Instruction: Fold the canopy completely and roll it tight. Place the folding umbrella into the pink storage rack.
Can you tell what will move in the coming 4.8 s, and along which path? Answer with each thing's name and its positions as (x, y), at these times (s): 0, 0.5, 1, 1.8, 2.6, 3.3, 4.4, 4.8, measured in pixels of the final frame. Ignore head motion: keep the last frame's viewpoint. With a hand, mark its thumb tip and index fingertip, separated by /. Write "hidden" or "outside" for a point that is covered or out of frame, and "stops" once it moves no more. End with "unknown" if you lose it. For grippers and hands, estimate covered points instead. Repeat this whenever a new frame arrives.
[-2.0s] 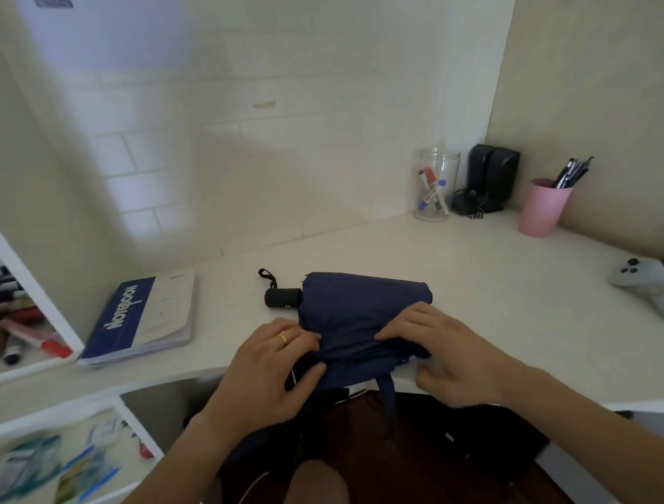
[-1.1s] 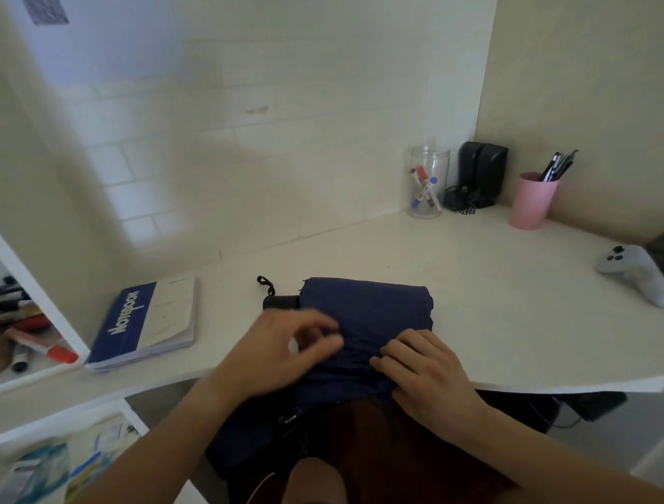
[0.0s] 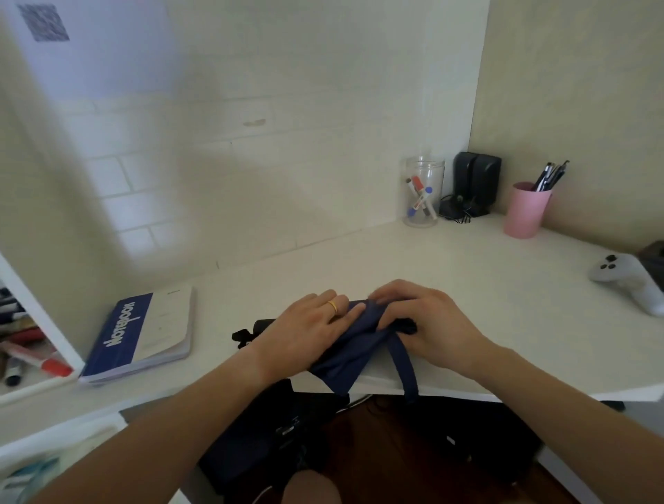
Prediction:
navy blue folding umbrella: (351, 336) (350, 341) (359, 341) (369, 337) (370, 325) (375, 330) (360, 318) (355, 262)
left hand: (335, 334)/(360, 300) (348, 338)/(337, 329) (360, 353)/(355, 325) (369, 354)/(357, 324) (351, 331)/(370, 297) (350, 325)/(363, 303) (357, 347)/(363, 338) (376, 226)/(375, 241)
right hand: (394, 335)/(384, 332) (396, 372)/(390, 362) (397, 351)/(399, 351) (394, 340)/(395, 332) (397, 324)/(394, 330) (391, 316)/(393, 307) (397, 308)/(380, 287) (346, 324)/(362, 259)

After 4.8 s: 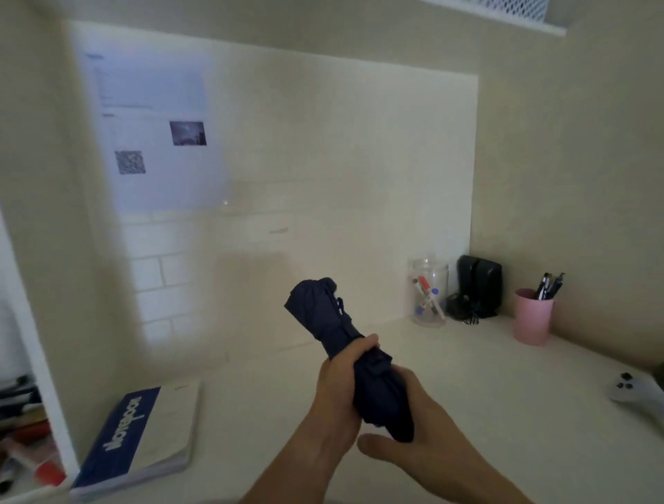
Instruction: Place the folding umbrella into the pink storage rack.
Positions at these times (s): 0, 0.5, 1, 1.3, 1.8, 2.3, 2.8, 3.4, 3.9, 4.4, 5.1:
navy blue folding umbrella: (365, 374) (371, 398) (371, 360) (385, 360) (397, 354) (404, 361) (428, 395) (421, 409) (637, 419) outside outside
left hand: (385, 341)/(383, 352) (334, 283)/(332, 300) (350, 270)/(349, 296) (367, 272)/(360, 295) (365, 249)/(366, 284) (358, 279)/(361, 307) (371, 376)/(370, 369) (357, 392)/(351, 388) (521, 377)/(517, 379) outside outside
right hand: (355, 444)/(372, 371) (374, 427)/(382, 465) (369, 376)/(386, 354) (389, 395)/(392, 388) (388, 380)/(405, 372) (393, 399)/(431, 412) (487, 413)/(490, 402) (507, 412)/(505, 403) outside unknown

